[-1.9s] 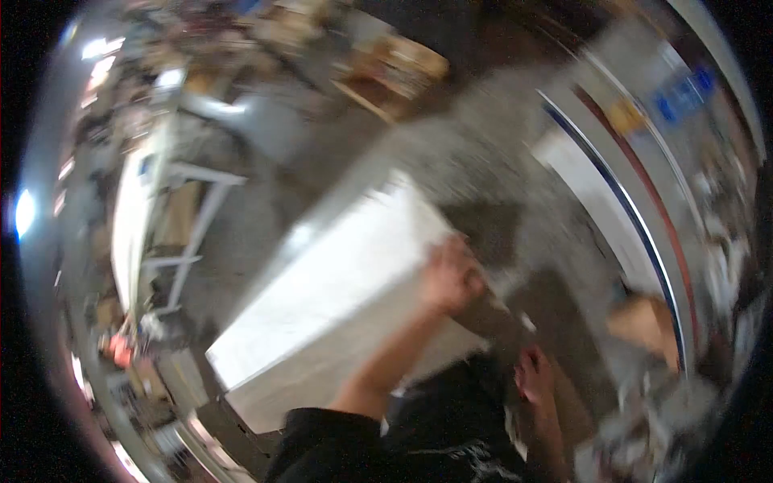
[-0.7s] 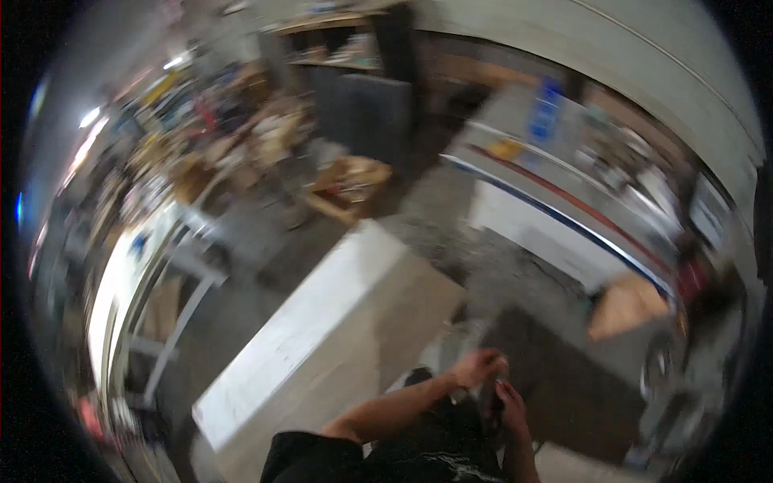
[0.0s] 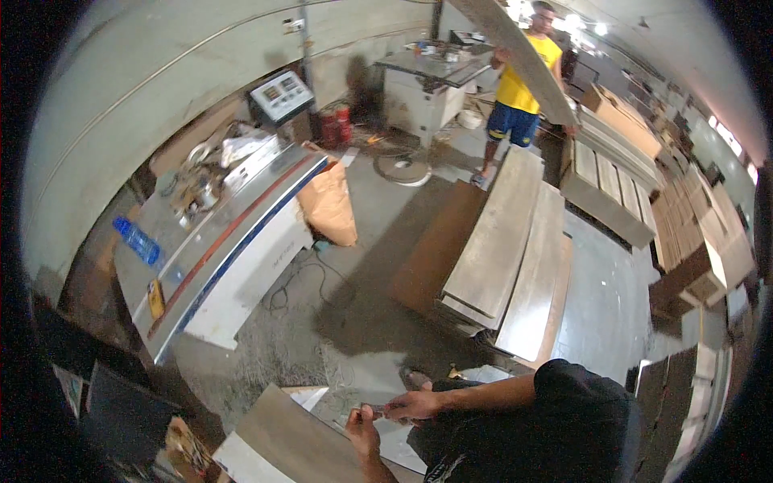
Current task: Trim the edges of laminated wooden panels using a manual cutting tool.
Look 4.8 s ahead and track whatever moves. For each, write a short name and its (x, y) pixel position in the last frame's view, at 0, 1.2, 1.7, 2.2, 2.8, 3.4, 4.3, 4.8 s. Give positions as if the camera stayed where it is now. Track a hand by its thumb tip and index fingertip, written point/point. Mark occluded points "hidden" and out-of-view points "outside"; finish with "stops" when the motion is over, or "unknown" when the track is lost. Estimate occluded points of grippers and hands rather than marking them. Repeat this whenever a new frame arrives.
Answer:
red and black utility knife: (384, 411) (465, 369) (504, 353) (487, 361) (492, 368) (505, 352) (504, 359) (491, 344)
left hand: (364, 404)/(370, 410) (442, 351)/(439, 361) (464, 345)/(461, 350) (466, 351)/(464, 355) (471, 354)/(463, 353) (502, 337)/(489, 333) (484, 335)/(487, 327) (496, 337)/(484, 323)
right hand: (387, 413)/(389, 416) (467, 359)/(456, 371) (501, 344)/(489, 359) (489, 356)/(476, 363) (496, 365)/(482, 378) (511, 341)/(493, 357) (516, 358)/(492, 362) (500, 345)/(483, 354)

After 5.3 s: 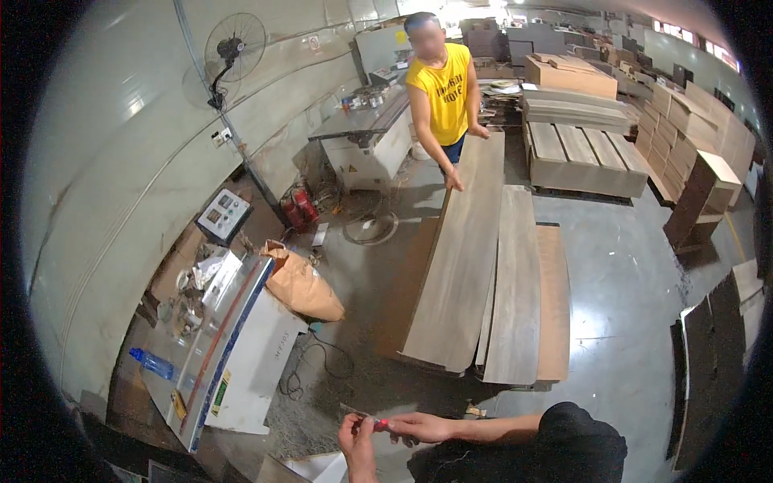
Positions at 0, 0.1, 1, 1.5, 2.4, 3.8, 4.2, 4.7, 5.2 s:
red and black utility knife: (383, 425) (383, 427) (388, 434) (391, 431) (388, 435) (384, 438) (382, 440) (382, 442) (384, 434)
left hand: (369, 419)/(367, 419) (367, 421)/(366, 417) (364, 433)/(367, 432) (361, 425)/(360, 425) (358, 424)/(360, 424) (365, 437)/(363, 437) (366, 438)/(361, 442) (367, 438)/(361, 440) (384, 443)/(377, 432)
right hand: (390, 422)/(379, 429) (389, 427)/(381, 431) (393, 436)/(382, 432) (394, 430)/(386, 434) (393, 426)/(391, 445) (390, 432)/(388, 451) (385, 434)/(387, 453) (385, 435)/(387, 453) (389, 430)/(388, 446)

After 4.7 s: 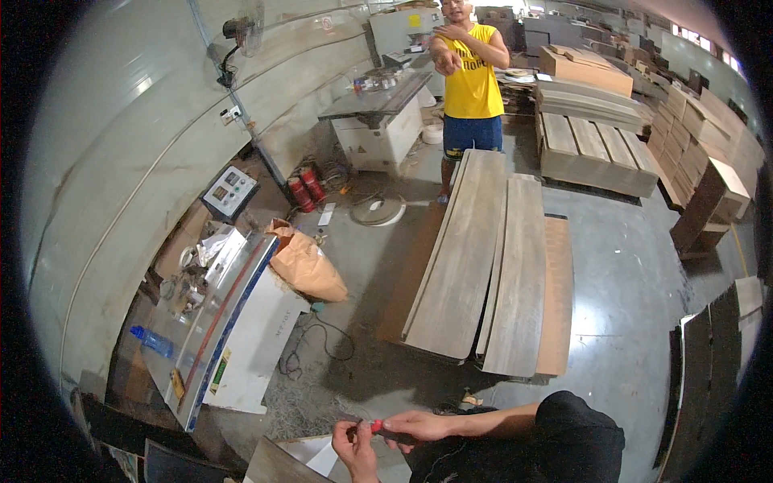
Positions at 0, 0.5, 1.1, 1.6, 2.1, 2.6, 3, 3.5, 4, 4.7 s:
red and black utility knife: (380, 427) (382, 419) (369, 389) (354, 403) (353, 407) (348, 425) (345, 441) (280, 414) (274, 417) (303, 427)
left hand: (365, 422)/(359, 424) (382, 429)/(375, 417) (441, 445)/(440, 443) (369, 460)/(368, 458) outside outside outside outside outside outside
right hand: (384, 420)/(384, 439) (389, 415)/(386, 432) (365, 382)/(359, 389) (347, 396)/(340, 401) (350, 411)/(344, 405) (340, 423)/(346, 426) (337, 443)/(343, 443) (271, 421)/(280, 419) (265, 421)/(273, 419) (282, 429)/(290, 423)

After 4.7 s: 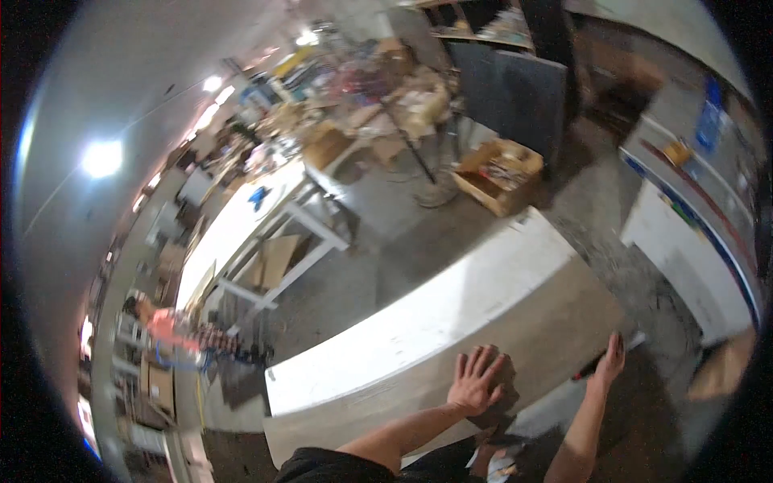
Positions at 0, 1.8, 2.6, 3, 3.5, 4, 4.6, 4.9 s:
red and black utility knife: (606, 359) outside outside (596, 375) (550, 401) (378, 477) (357, 480) outside
left hand: (501, 384)/(501, 353) (227, 248)/(220, 234) (392, 392)/(394, 370) (385, 393)/(387, 372) (385, 392)/(387, 370) (395, 387)/(395, 367) (314, 428)/(316, 414) (314, 428)/(315, 414)
right hand: (617, 331)/(616, 333) outside outside (598, 365)/(605, 355) (546, 393)/(544, 382) (370, 471)/(370, 462) (352, 474)/(350, 466) (296, 479)/(294, 473)

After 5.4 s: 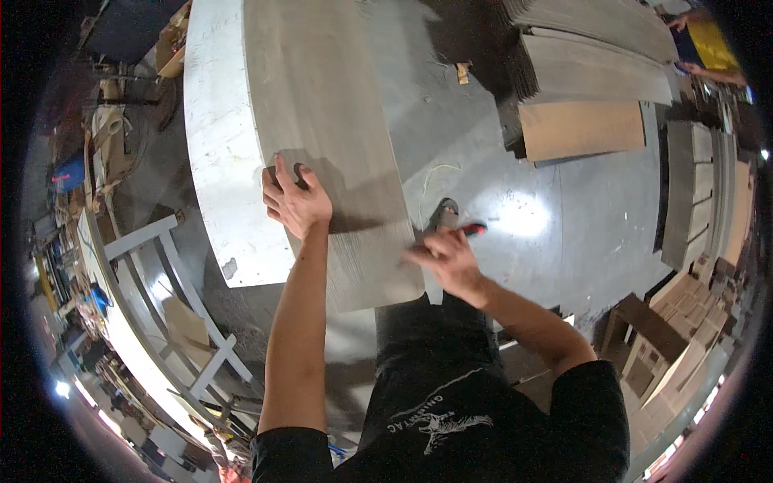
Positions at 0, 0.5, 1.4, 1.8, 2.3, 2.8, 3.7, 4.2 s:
red and black utility knife: (444, 240) (450, 252) (397, 307) (331, 336) (322, 320) (374, 374) (496, 283) (576, 150)
left hand: (304, 170)/(278, 157) (340, 216)/(344, 178) (344, 198)/(344, 164) (347, 201)/(348, 167) unknown
right hand: (426, 258)/(408, 251) (431, 258)/(416, 241) (389, 299)/(390, 290) (314, 329)/(318, 317) (297, 317)/(289, 301) (379, 362)/(387, 352) (485, 282)/(495, 264) (567, 153)/(565, 145)

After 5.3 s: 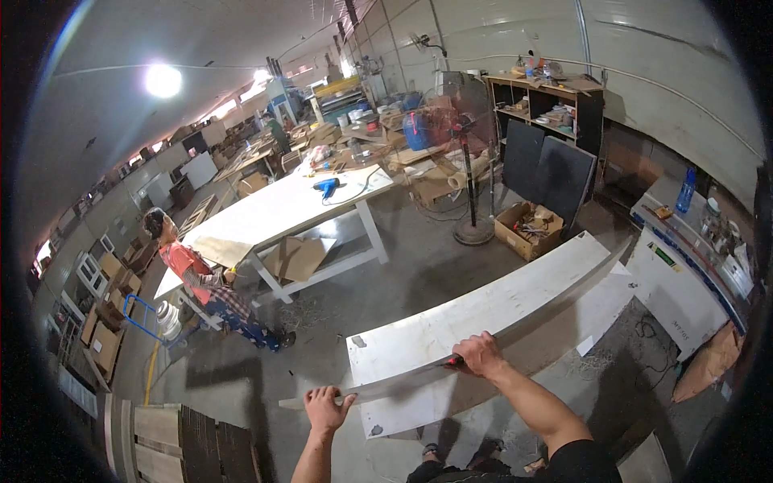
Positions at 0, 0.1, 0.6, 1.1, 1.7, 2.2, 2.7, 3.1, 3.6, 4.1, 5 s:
red and black utility knife: (461, 359) (466, 368) (487, 368) (578, 405) (532, 406) (526, 413) (415, 473) (393, 448) (399, 446) (342, 460) (355, 460)
long grey-brown laminated panel: (489, 356) (491, 359) (380, 348) (596, 300) (509, 370) (516, 351) (487, 376) stops
left hand: (356, 396)/(340, 394) (356, 401)/(336, 399) (301, 375)/(261, 357) (374, 429)/(371, 425) (368, 387)/(354, 397) (406, 378)/(408, 358) (393, 383)/(398, 364) (385, 395)/(396, 377) unknown
right hand: (454, 358)/(461, 354) (457, 365)/(464, 360) (457, 378)/(471, 379) (593, 383)/(579, 366) (542, 392)/(530, 395) (524, 397)/(520, 402) (412, 465)/(410, 465) (391, 443)/(394, 442) (396, 438)/(401, 438) (344, 463)/(349, 461) (355, 453)/(371, 459)

